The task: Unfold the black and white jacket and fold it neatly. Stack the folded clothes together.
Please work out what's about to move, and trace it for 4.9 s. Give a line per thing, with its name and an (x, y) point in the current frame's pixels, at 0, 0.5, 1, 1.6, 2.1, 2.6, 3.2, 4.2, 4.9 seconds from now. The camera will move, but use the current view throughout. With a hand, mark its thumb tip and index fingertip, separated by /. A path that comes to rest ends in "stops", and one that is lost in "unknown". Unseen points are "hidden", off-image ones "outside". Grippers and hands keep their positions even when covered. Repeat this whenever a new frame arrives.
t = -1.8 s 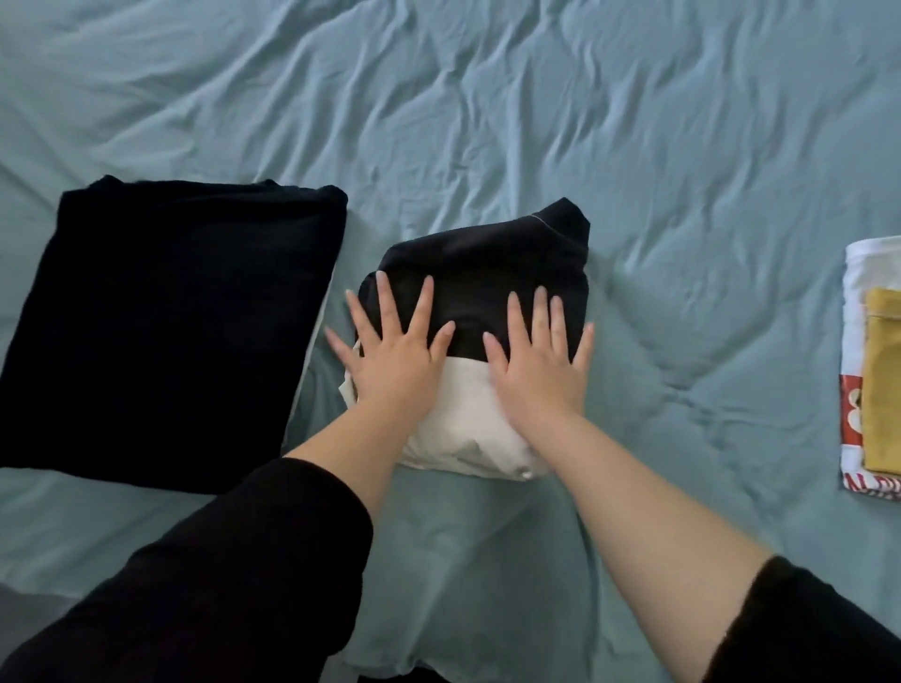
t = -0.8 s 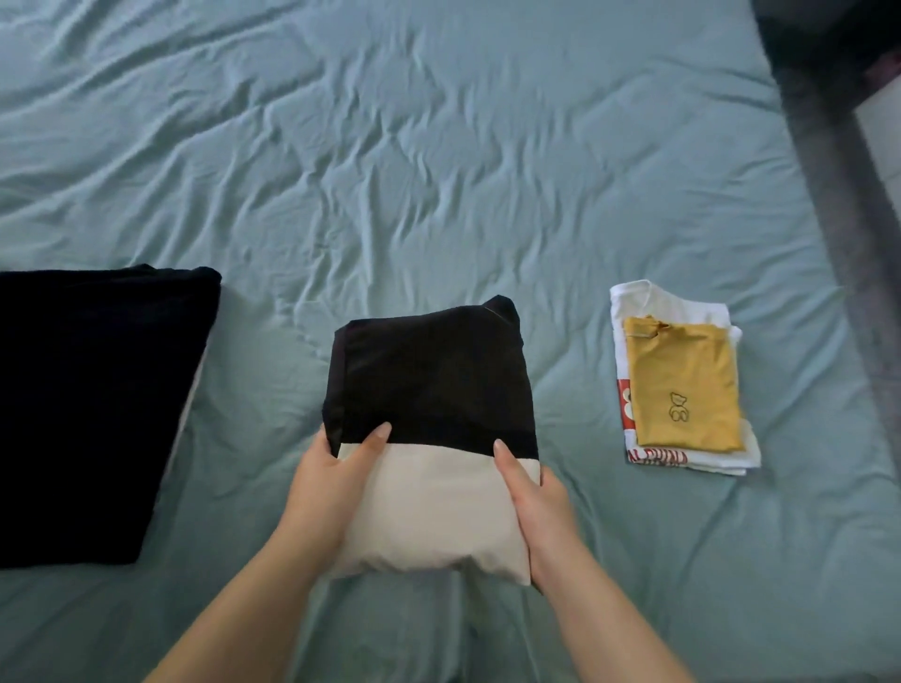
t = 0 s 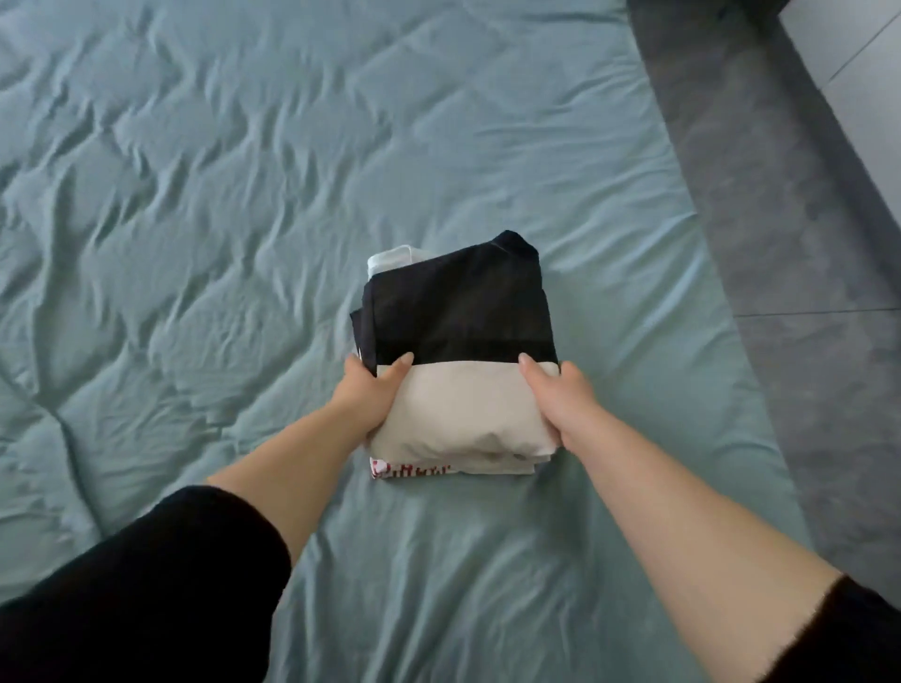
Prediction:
black and white jacket: (462, 355) (465, 355) (461, 354) (545, 440) hidden hidden hidden outside outside
left hand: (410, 347)/(364, 347) (461, 367)/(446, 312) (424, 327)/(397, 347) (499, 341)/(460, 352) unknown
right hand: (517, 347)/(539, 363) (480, 424)/(499, 368) (514, 321)/(505, 351) (639, 423)/(610, 435) unknown

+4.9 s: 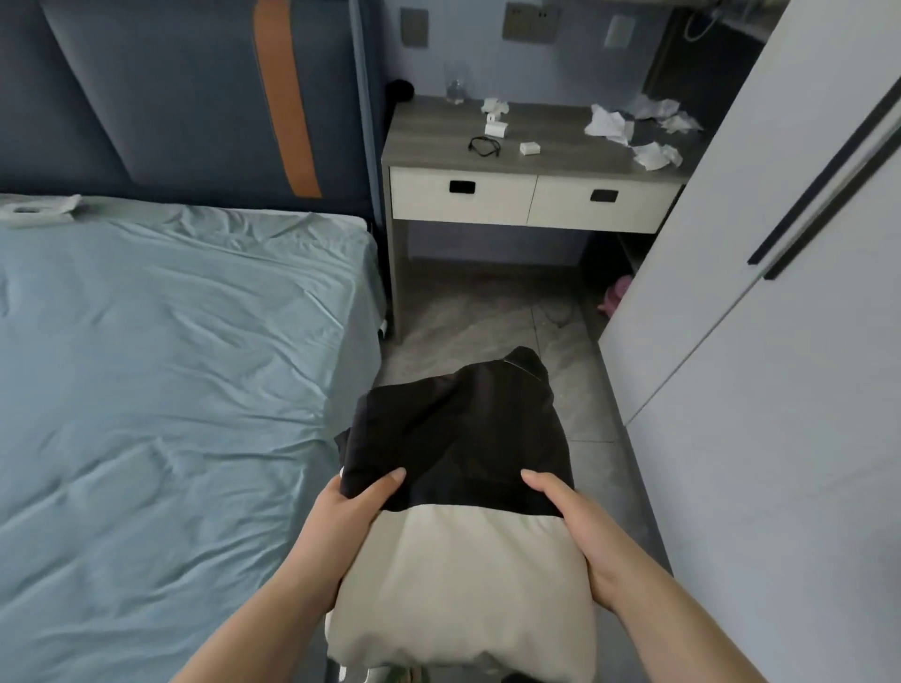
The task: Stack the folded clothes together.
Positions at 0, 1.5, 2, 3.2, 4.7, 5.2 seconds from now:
black and white jacket: (462, 514) (334, 222) (327, 240) (311, 295) (311, 295) hidden
left hand: (398, 467)/(390, 464) (302, 230)/(297, 238) (307, 252)/(302, 262) (306, 295)/(282, 296) (496, 356)/(484, 352) (578, 458)/(569, 461)
right hand: (517, 477)/(513, 481) (339, 208)/(337, 218) (323, 230)/(318, 237) (310, 288)/(293, 284) (399, 339)/(403, 340) (412, 451)/(418, 447)

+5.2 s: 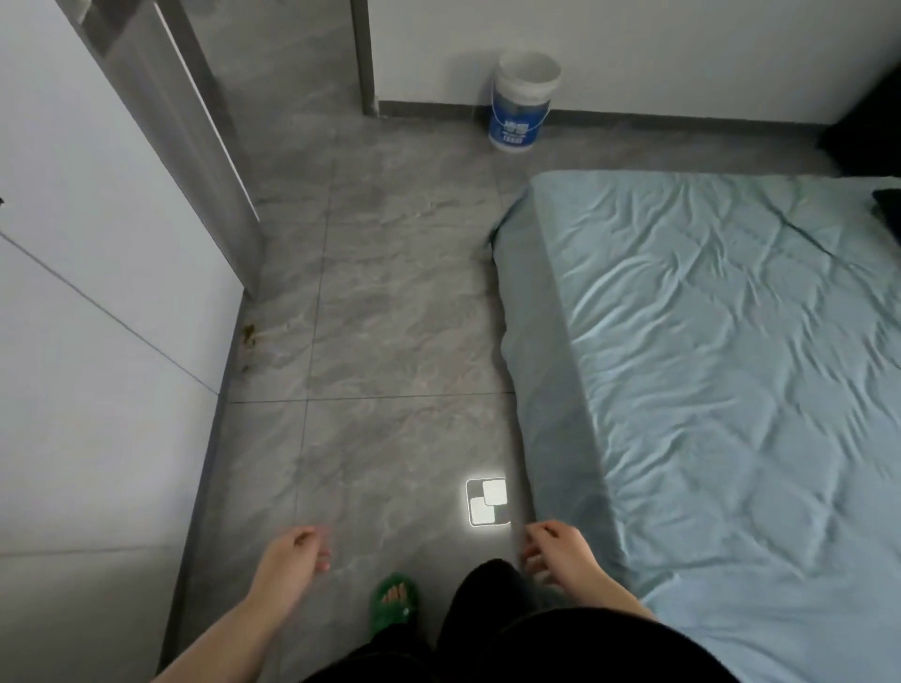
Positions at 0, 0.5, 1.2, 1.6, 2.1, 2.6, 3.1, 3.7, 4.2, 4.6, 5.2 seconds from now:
left hand: (314, 545)/(324, 547) (375, 317)/(382, 322) (365, 153)/(372, 151) (413, 93)/(415, 101) (465, 51)/(472, 53) (557, 15)/(560, 17) (637, 21)/(636, 28) (728, 33)/(728, 35) (824, 56)/(824, 57) (900, 80)/(894, 84) outside
right hand: (529, 533)/(523, 543) (534, 346)/(532, 349) (488, 175)/(486, 178) (524, 147)/(521, 147) (560, 58)/(555, 57) (592, 76)/(588, 74) (676, 69)/(670, 68) (756, 79)/(752, 78) (804, 108)/(803, 103) (896, 122)/(889, 122) (892, 146)/(896, 145)

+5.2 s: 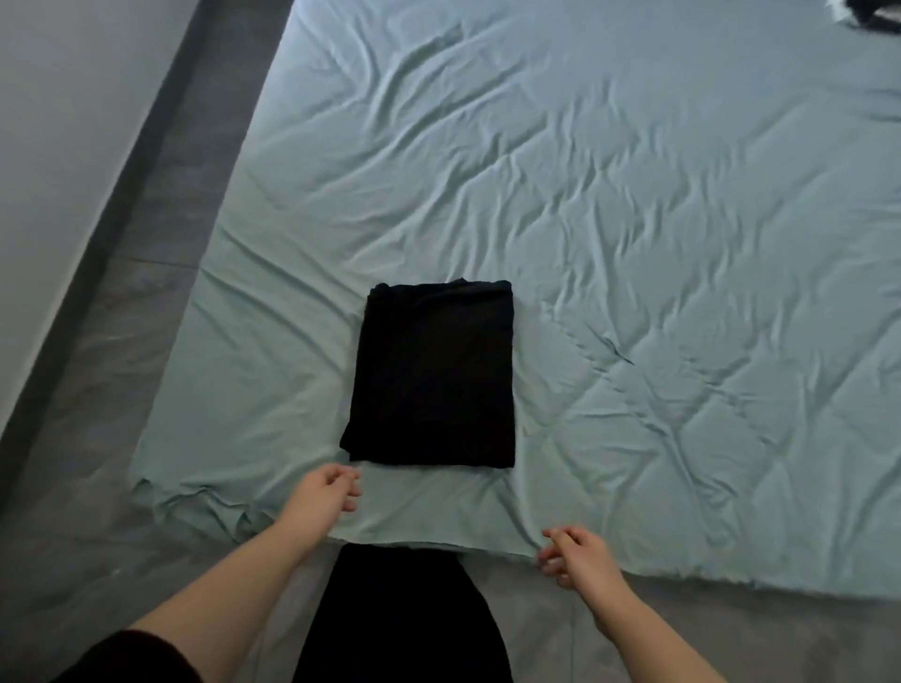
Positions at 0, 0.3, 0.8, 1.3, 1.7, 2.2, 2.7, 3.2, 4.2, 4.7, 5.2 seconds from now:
folded black clothes pile: (434, 375) (434, 375) (434, 375) (435, 373) (438, 378) (490, 442) outside outside outside outside outside
left hand: (346, 476)/(358, 478) (397, 378)/(397, 367) (429, 340)/(415, 307) (397, 356)/(377, 362) (408, 352)/(394, 364) (468, 372)/(448, 389) outside/(796, 669) outside outside outside outside
right hand: (553, 535)/(540, 539) (483, 402)/(476, 398) (458, 349)/(479, 324) (495, 372)/(501, 386) (476, 367)/(484, 375) (564, 436)/(570, 438) outside outside outside outside outside

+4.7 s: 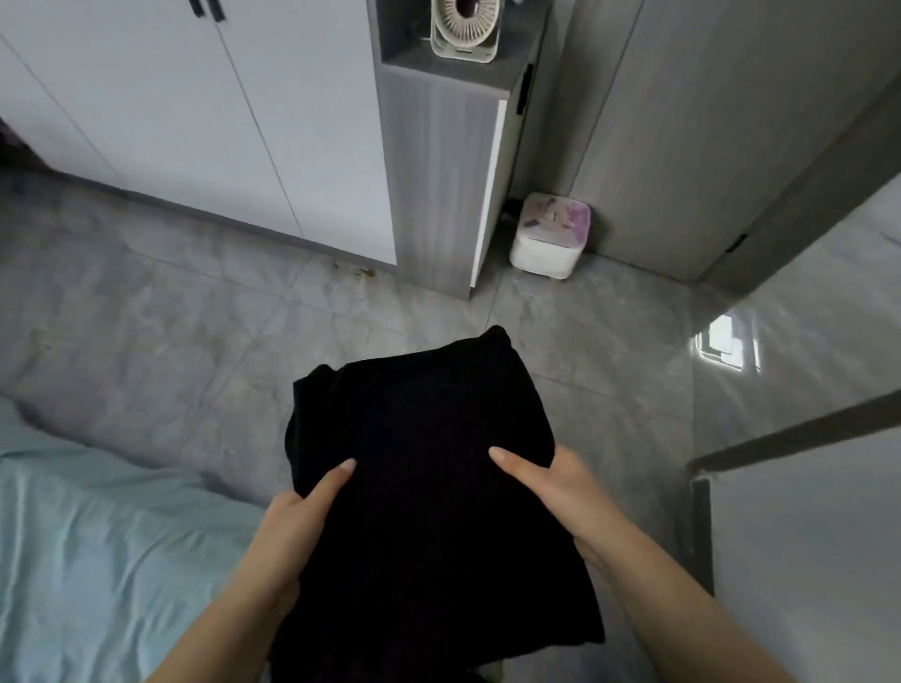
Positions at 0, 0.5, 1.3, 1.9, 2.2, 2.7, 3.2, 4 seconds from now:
folded black clothes pile: (429, 507) (281, 269) (70, 132) outside outside outside outside outside
left hand: (355, 460)/(356, 497) (213, 256)/(228, 303) outside/(25, 170) outside outside outside outside outside
right hand: (491, 447)/(498, 430) (312, 214)/(318, 214) (63, 86)/(71, 92) outside outside outside outside outside

